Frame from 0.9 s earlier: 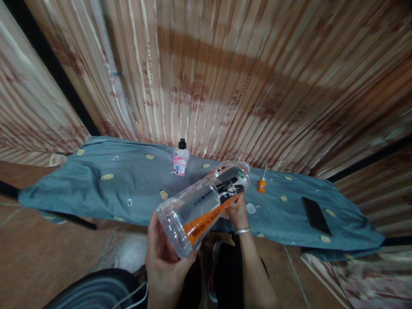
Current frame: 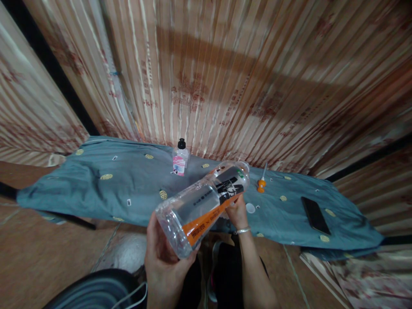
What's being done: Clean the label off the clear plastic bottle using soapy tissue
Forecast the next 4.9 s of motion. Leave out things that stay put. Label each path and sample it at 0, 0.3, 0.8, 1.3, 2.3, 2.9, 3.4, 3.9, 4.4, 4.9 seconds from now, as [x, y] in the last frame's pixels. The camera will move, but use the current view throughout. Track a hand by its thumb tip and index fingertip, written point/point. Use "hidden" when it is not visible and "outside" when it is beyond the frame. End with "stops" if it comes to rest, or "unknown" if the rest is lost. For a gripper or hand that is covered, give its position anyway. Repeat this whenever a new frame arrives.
left hand: [197, 236]/[161, 207] [198, 236]/[161, 207] [198, 235]/[161, 207] [198, 234]/[162, 207] [193, 232]/[160, 206] [191, 230]/[159, 207] [191, 229]/[155, 206] [194, 229]/[160, 210] stops

